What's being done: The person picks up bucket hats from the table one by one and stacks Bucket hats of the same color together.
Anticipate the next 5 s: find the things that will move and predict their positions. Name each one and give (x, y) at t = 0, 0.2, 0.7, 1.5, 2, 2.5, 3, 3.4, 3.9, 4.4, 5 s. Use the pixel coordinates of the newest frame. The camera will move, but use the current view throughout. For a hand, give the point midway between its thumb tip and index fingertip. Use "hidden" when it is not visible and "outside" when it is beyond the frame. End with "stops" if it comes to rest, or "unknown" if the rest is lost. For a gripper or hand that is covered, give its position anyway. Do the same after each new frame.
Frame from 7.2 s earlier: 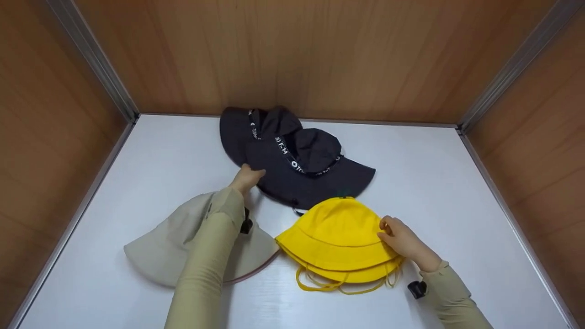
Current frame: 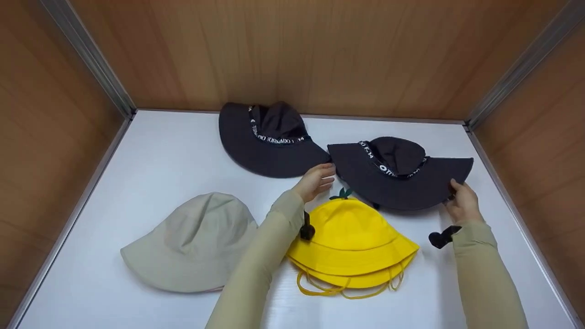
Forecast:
left hand: (329, 167) (330, 167) (321, 166) (322, 190) (325, 219) (321, 230) (286, 186) (258, 166) (256, 167) (262, 162) (258, 161)
right hand: (447, 175) (451, 177) (448, 168) (396, 190) (368, 225) (359, 234) stops

